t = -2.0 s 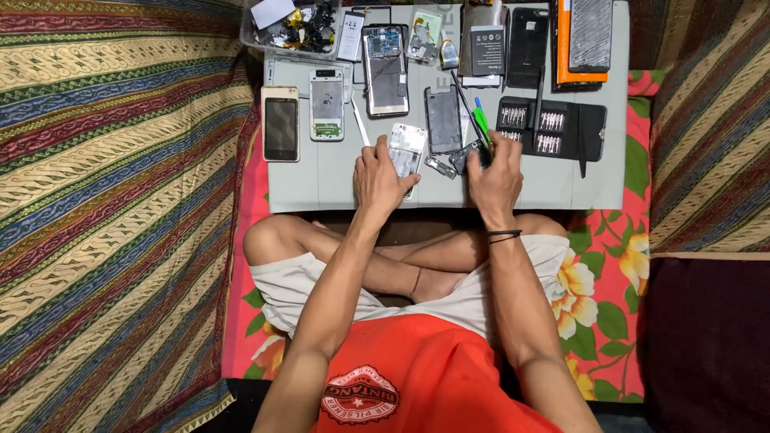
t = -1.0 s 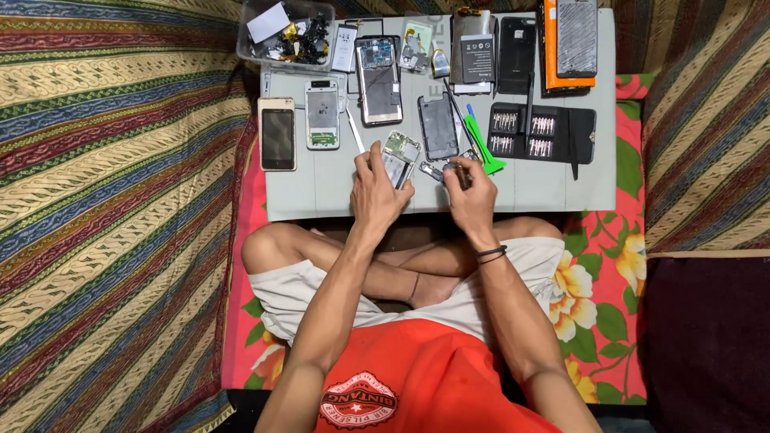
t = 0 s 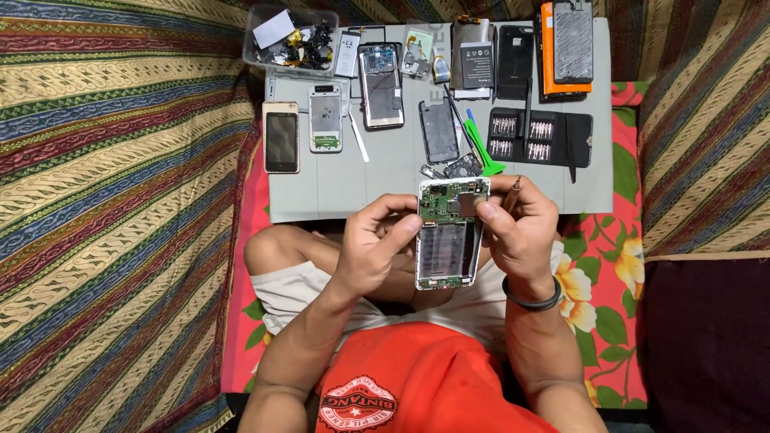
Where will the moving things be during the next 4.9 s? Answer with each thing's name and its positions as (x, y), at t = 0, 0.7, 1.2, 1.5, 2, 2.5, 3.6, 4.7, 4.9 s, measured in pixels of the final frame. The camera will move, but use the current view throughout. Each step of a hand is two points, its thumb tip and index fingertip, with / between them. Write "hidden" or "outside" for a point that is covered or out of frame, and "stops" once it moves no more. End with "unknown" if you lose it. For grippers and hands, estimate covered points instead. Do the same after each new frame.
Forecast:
small metal precision screwdriver: (511, 196) (505, 230) (469, 247) (465, 247) (483, 234) (483, 231) (521, 210) stops
left hand: (415, 221)/(422, 207) (419, 205)/(422, 198) (419, 212)/(424, 203) (425, 213)/(427, 201) (424, 215)/(425, 204) (424, 213)/(425, 202) (431, 213)/(429, 198) (427, 211)/(428, 199) (425, 206)/(425, 196)
right hand: (485, 204)/(485, 183) (466, 206)/(470, 190) (451, 210)/(437, 208) (451, 210)/(437, 208) (447, 215)/(438, 207) (446, 214)/(438, 206) (467, 204)/(489, 163) stops

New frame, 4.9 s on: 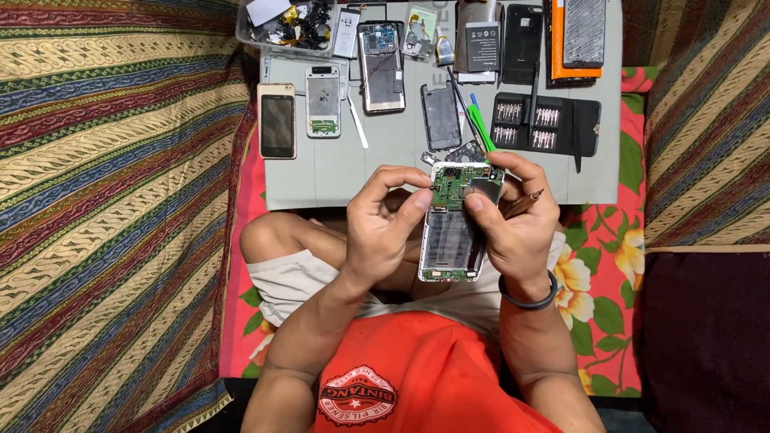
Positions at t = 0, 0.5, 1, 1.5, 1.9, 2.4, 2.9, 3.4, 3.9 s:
small metal precision screwdriver: (525, 203) (523, 214) (520, 218) (527, 216) (523, 219) (520, 216) (520, 213) (523, 217) (528, 212)
left hand: (430, 195)/(430, 185) (428, 188)/(425, 183) (428, 188)/(426, 184) (425, 189)/(425, 174) (425, 189)/(418, 171) (427, 189)/(407, 173) (422, 186)/(412, 172) (429, 190)/(408, 177) (427, 189)/(415, 174)
right hand: (468, 193)/(496, 151) (464, 200)/(499, 163) (463, 202)/(496, 168) (462, 201)/(498, 167) (462, 204)/(495, 169) (456, 207)/(489, 169) (458, 205)/(488, 165) (462, 207)/(492, 169) (468, 203)/(496, 161)

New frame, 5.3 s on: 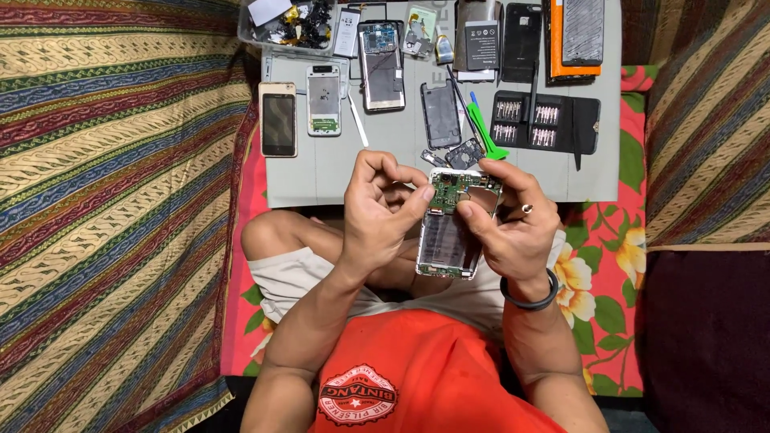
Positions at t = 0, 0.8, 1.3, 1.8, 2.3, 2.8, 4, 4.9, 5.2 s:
opened white phone with green circuit board: (456, 224) (448, 222) (443, 222) (443, 221) (451, 219) (447, 203) (441, 193) (442, 201) (444, 206)
small metal precision screwdriver: (521, 212) (511, 208) (505, 208) (498, 211) (513, 193) (519, 181) (519, 183) (526, 190) (530, 216)
left hand: (428, 189)/(397, 174) (421, 190)/(396, 171) (422, 196)/(399, 169) (419, 191)/(393, 167) (413, 187)/(411, 159) (414, 186)/(414, 162) (423, 196)/(427, 176) (421, 205)/(428, 187) (423, 205)/(431, 185)
right hand: (462, 200)/(487, 161) (447, 198)/(472, 158) (442, 202)/(464, 162) (438, 199)/(460, 162) (457, 189)/(477, 146) (496, 179)/(494, 134) (478, 183)/(483, 161) (480, 196)/(485, 180) (473, 217)/(491, 199)

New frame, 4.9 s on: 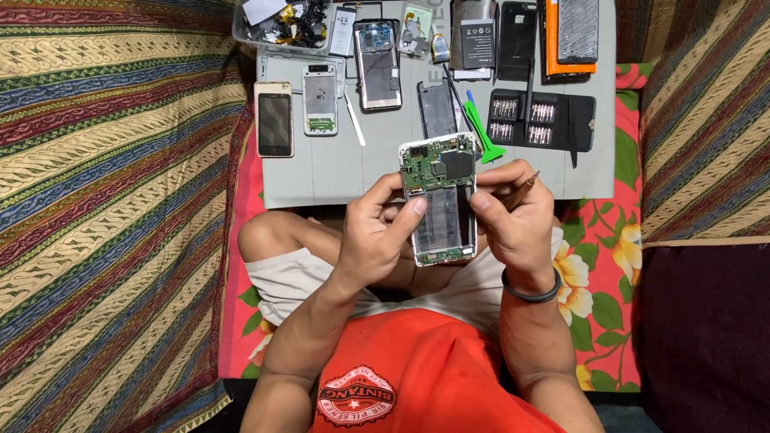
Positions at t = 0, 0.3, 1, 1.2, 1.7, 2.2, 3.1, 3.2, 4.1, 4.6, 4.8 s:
opened white phone with green circuit board: (440, 200) (442, 205) (449, 216) (451, 218) (446, 218) (430, 214) (426, 203) (426, 203) (429, 206) (424, 201) (421, 199)
small metal precision screwdriver: (523, 189) (528, 215) (525, 225) (526, 222) (529, 216) (518, 205) (478, 193) (476, 192) (484, 200) (492, 194) (486, 188)
left hand: (419, 204)/(426, 186) (421, 204)/(429, 184) (431, 209)/(433, 169) (430, 209)/(433, 170) (426, 206)/(431, 169) (420, 215)/(408, 171) (425, 211)/(406, 169) (426, 211)/(407, 169) (427, 211)/(410, 170) (415, 200)/(402, 160) (413, 194)/(400, 155)
right hand: (478, 195)/(483, 178) (472, 216)/(489, 198) (462, 242)/(488, 213) (464, 244)/(489, 209) (469, 236)/(494, 202) (539, 197)/(479, 193) (482, 186)/(474, 183) (482, 187)/(474, 186) (473, 192)/(469, 188) (468, 190)/(466, 182) (464, 186)/(462, 179)

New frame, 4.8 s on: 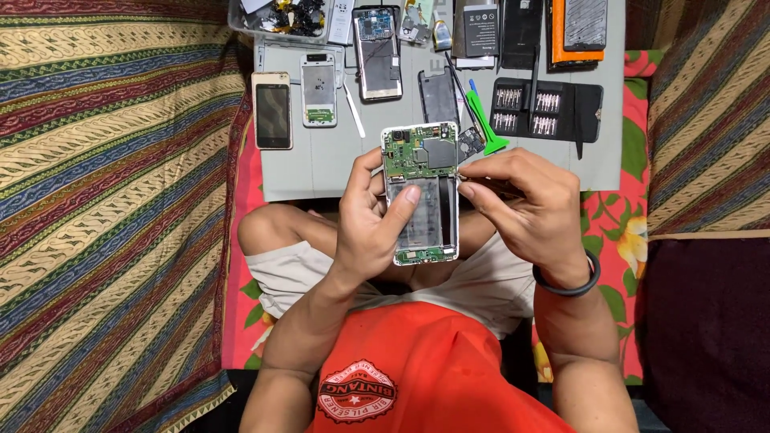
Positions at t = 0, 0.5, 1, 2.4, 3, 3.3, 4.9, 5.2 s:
opened white phone with green circuit board: (421, 194) (421, 191) (421, 191) (412, 207) (405, 206) (401, 203) (384, 157) (385, 163)
small metal precision screwdriver: (488, 183) (491, 182) (491, 183) (456, 190) (442, 199) (437, 204) hidden hidden
left hand: (413, 189)/(400, 149) (415, 186)/(401, 145) (416, 187)/(402, 146) (409, 204)/(397, 176) (403, 202)/(392, 178) (397, 198)/(386, 174) (376, 157)/(358, 121) (376, 161)/(360, 129)
right hand: (465, 181)/(463, 174) (462, 181)/(461, 173) (462, 178)/(460, 172) (431, 198)/(439, 187) (423, 201)/(426, 190) (417, 207)/(419, 194) unknown

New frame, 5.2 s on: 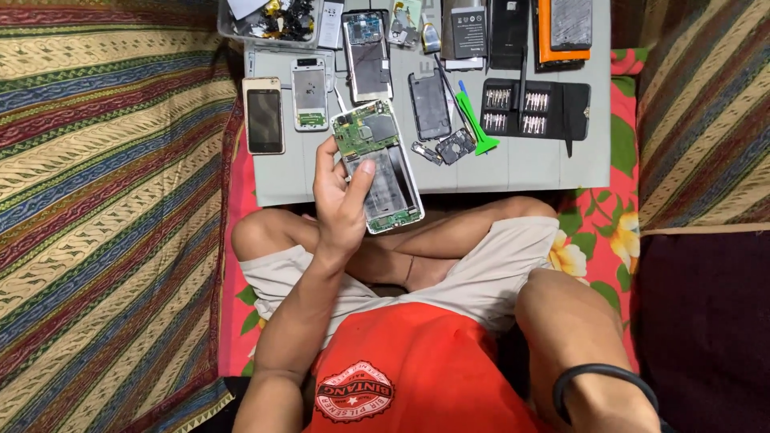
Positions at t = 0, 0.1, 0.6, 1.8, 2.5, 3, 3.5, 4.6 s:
opened white phone with green circuit board: (378, 166) (382, 171) (384, 174) (394, 180) (392, 180) (392, 179) (388, 172) (377, 172)
left hand: (369, 164)/(353, 133) (372, 168)/(356, 137) (376, 169)/(360, 140) (394, 185)/(368, 146) (387, 182)/(365, 145) (390, 180)/(367, 142) (385, 183)/(358, 141) (387, 182)/(358, 150)

